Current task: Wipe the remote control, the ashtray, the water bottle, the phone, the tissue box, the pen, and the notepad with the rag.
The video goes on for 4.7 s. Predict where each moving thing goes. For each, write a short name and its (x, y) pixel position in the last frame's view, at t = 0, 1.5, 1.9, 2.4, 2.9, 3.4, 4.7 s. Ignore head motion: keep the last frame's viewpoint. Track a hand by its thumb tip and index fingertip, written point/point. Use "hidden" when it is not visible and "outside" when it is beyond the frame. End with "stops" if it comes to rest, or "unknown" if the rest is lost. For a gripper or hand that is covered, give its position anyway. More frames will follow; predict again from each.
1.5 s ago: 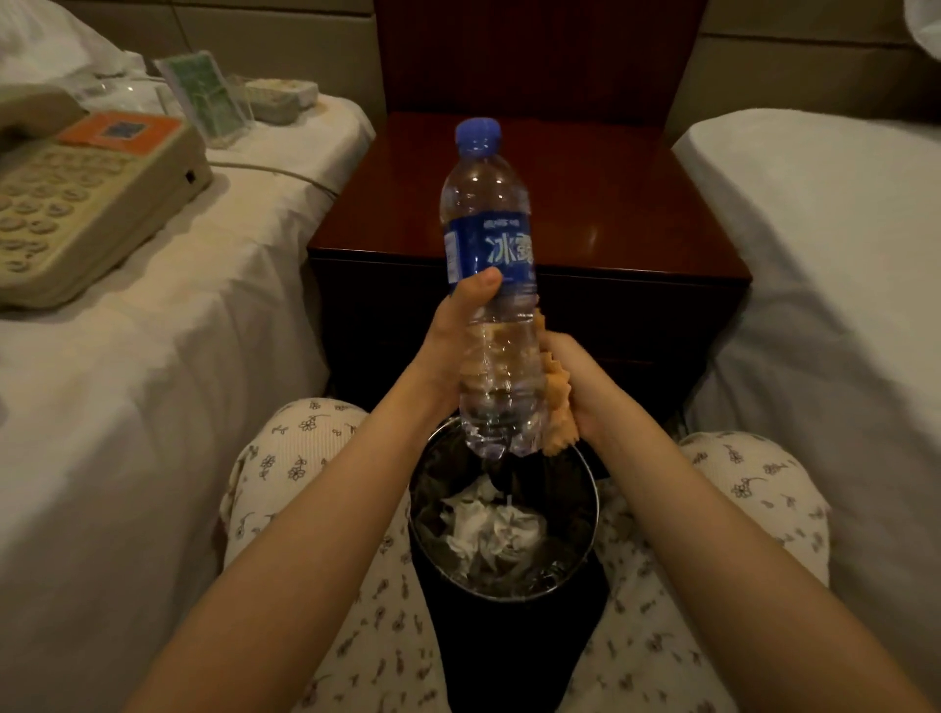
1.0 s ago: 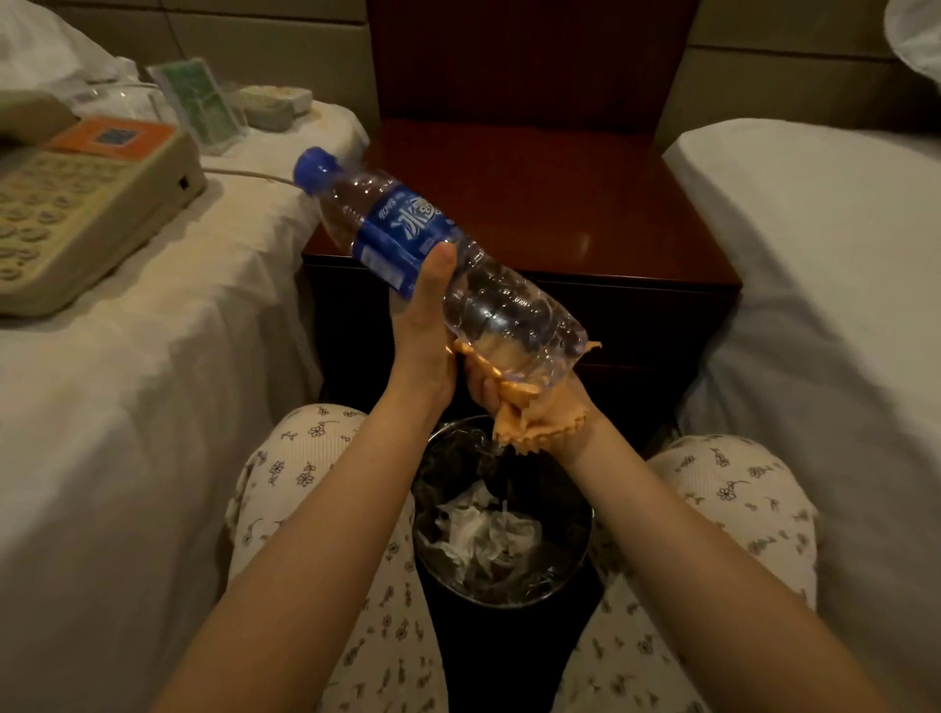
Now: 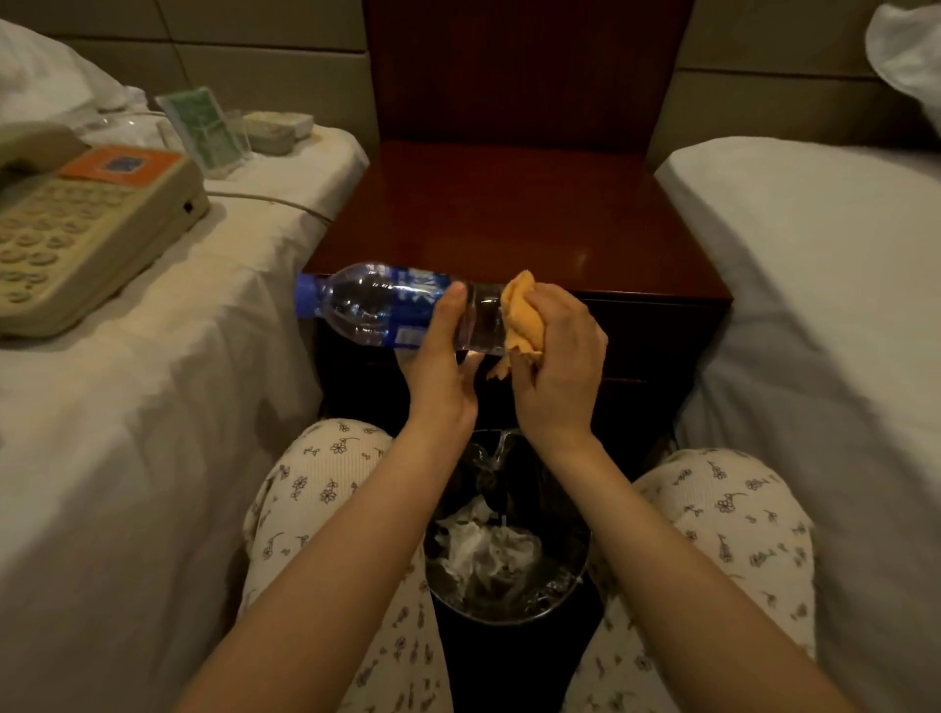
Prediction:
clear water bottle with blue label: (426, 310) (345, 279) (117, 184) outside outside outside outside
orange rag: (519, 316) (421, 347) (249, 276) outside outside outside (164, 259)
beige corded telephone: (81, 228) (81, 228) (81, 228) (81, 228) (81, 228) (81, 228) (84, 251)
left hand: (467, 295)/(451, 285) (382, 217)/(368, 238) (202, 139)/(205, 178) outside outside outside outside
right hand: (511, 323)/(529, 286) (356, 248)/(335, 262) (142, 153)/(145, 173) outside outside outside (83, 223)/(165, 210)

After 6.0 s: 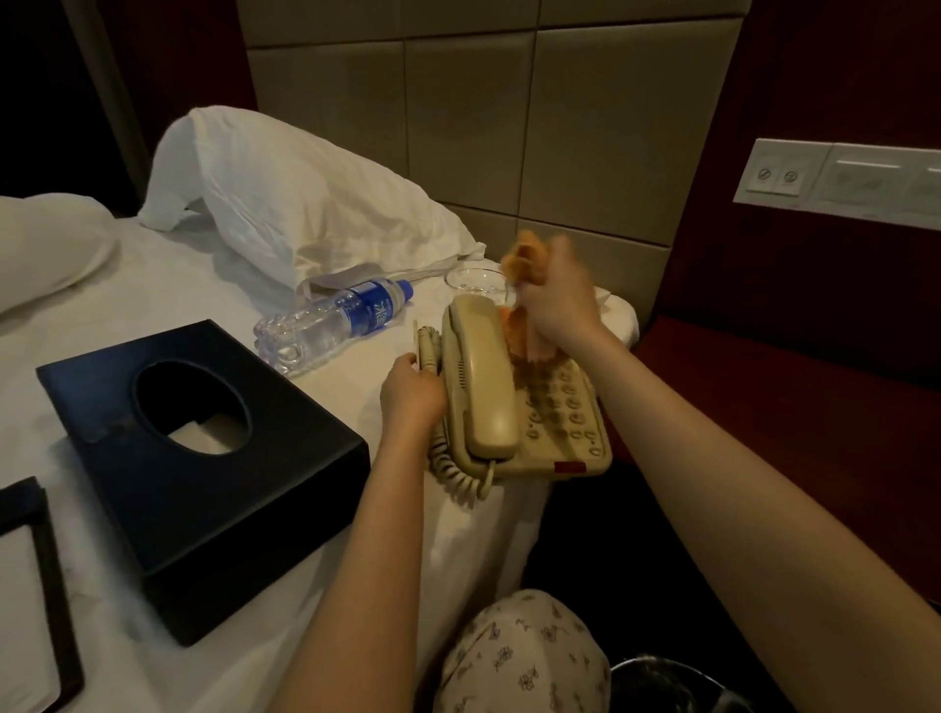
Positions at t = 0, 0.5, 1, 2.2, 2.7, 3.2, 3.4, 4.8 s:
orange rag: (523, 279) (463, 279) (471, 349) (401, 320) (385, 352) (415, 339) (428, 353) (518, 410)
left hand: (424, 368)/(410, 354) (426, 352)/(424, 388) (425, 354)/(427, 391) (438, 373)/(449, 373) unknown
right hand: (517, 272)/(533, 252) (459, 290)/(458, 290) (480, 364)/(472, 325) (414, 317)/(414, 301) (387, 345)/(392, 347) (423, 326)/(414, 322) (425, 336)/(424, 339) (499, 385)/(504, 388)

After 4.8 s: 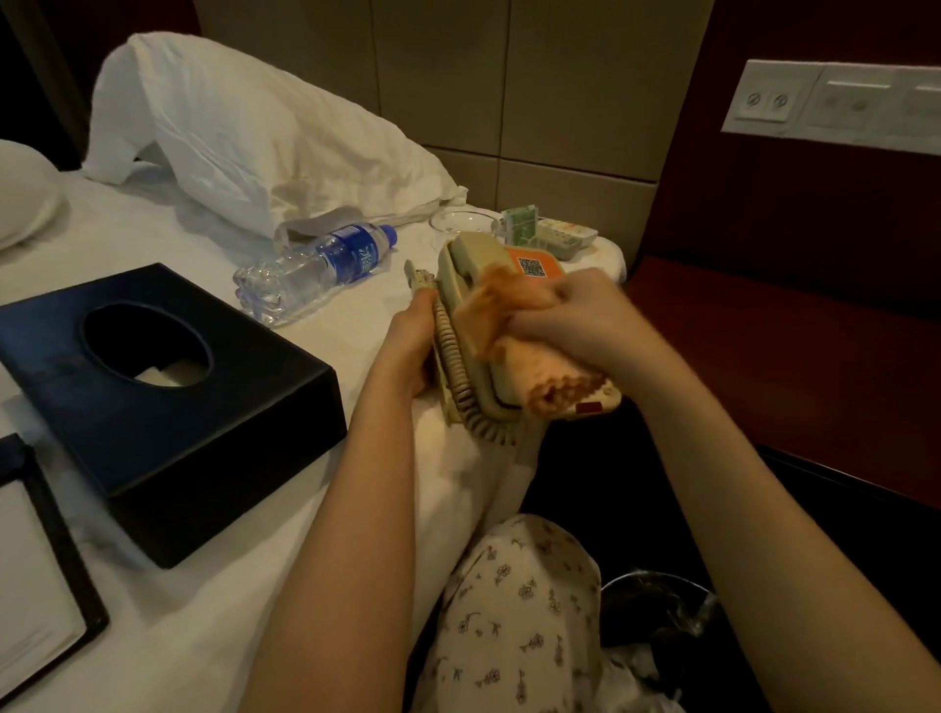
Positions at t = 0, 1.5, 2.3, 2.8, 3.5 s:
orange rag: (522, 341) (806, 413) (738, 354) (770, 432) (890, 490)
beige corded telephone: (507, 331) (710, 495) (713, 527) (706, 504) (742, 534)
left hand: (433, 289)/(459, 315) (599, 434)/(645, 443) (609, 450)/(658, 455) (612, 444)/(660, 448) (646, 466)/(684, 465)
right hand: (502, 318)/(506, 320) (812, 380)/(799, 386) (755, 348)/(752, 344) (771, 447)/(764, 409) (883, 493)/(891, 477)

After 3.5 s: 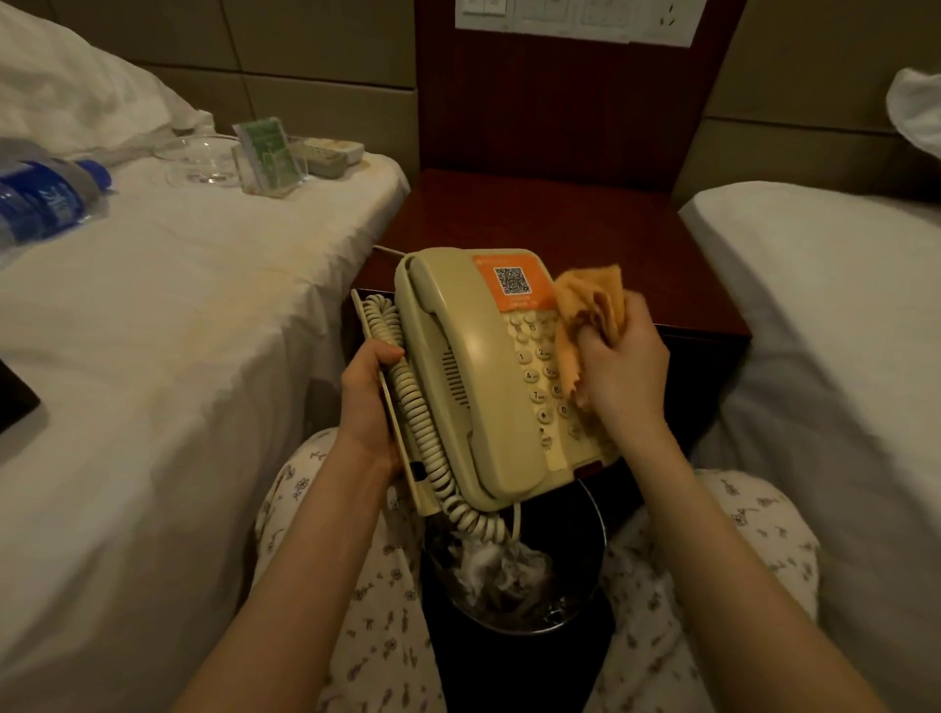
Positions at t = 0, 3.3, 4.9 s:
orange rag: (585, 312) (597, 456) hidden
beige corded telephone: (493, 379) (493, 355) hidden
left hand: (406, 348)/(439, 337) (383, 345)/(416, 335) unknown
right hand: (581, 315)/(584, 302) (590, 412)/(525, 365) unknown

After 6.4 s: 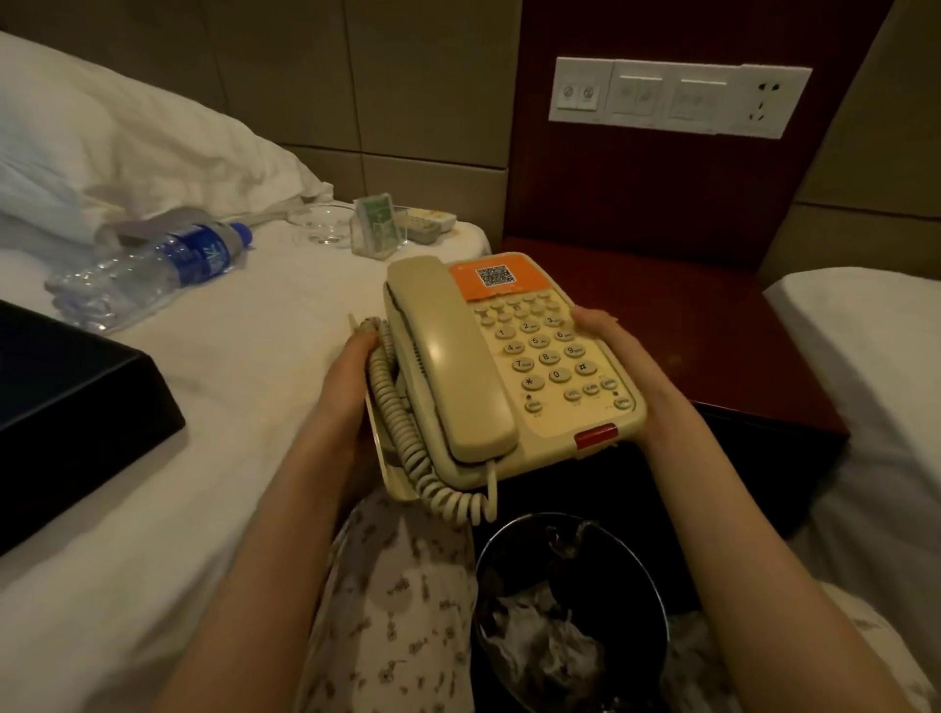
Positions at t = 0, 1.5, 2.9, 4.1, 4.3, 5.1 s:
orange rag: hidden (382, 274) (66, 282) (591, 333) (644, 364) (607, 475)
beige corded telephone: (500, 375) (286, 301) (306, 307) stops
black tissue box: hidden hidden (11, 385) (491, 376) (536, 387) (585, 621)
left hand: (386, 324)/(423, 346) (260, 344)/(249, 332) outside (491, 370)/(377, 316) (520, 388)/(437, 366) (567, 611)/(529, 543)
right hand: (568, 314)/(544, 327) (353, 284)/(378, 262) (7, 334)/(122, 312) (534, 367)/(612, 374) (585, 397)/(657, 402) (594, 481)/(615, 466)

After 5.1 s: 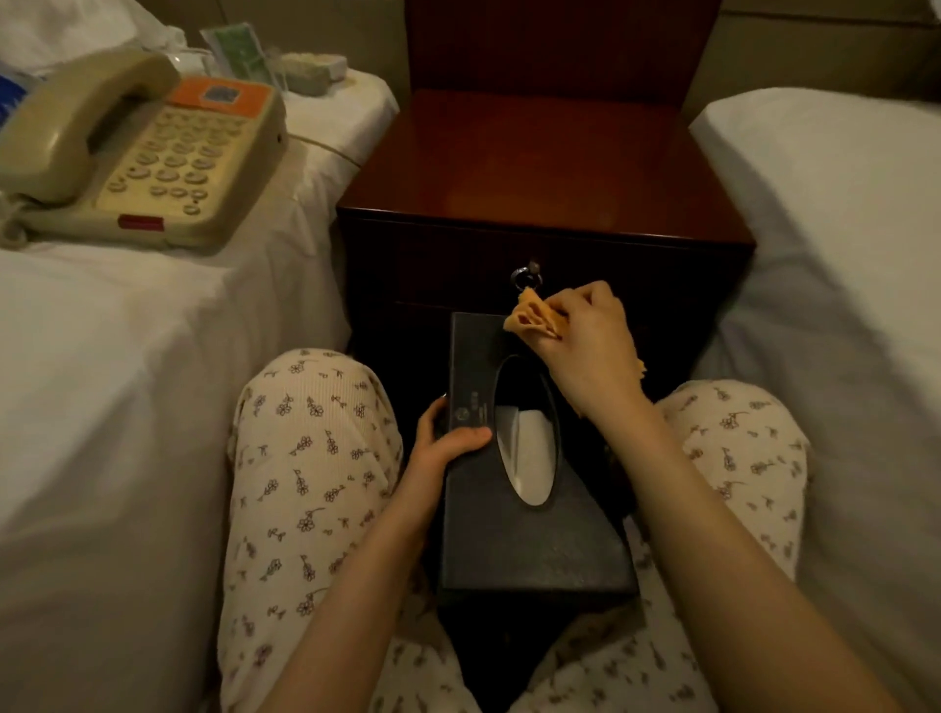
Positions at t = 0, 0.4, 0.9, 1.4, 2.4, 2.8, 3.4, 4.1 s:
orange rag: (534, 316) (453, 372) (480, 323) (527, 342) (457, 380) (489, 422) (551, 409) (586, 375)
black tissue box: (526, 456) (510, 464) (516, 463) (508, 444) (509, 462) (488, 447) (482, 429) (494, 398)
left hand: (499, 437)/(465, 394) (491, 428)/(457, 405) (487, 435)/(462, 405) (481, 416)/(441, 408) (482, 394)/(458, 405) (461, 377)/(415, 401) (461, 399)/(432, 405) (447, 371)/(455, 373)
right hand: (521, 323)/(541, 308) (446, 384)/(441, 360) (482, 329)/(484, 306) (528, 346)/(527, 343) (464, 387)/(452, 371) (479, 431)/(470, 427) (558, 414)/(542, 407) (562, 390)/(561, 369)

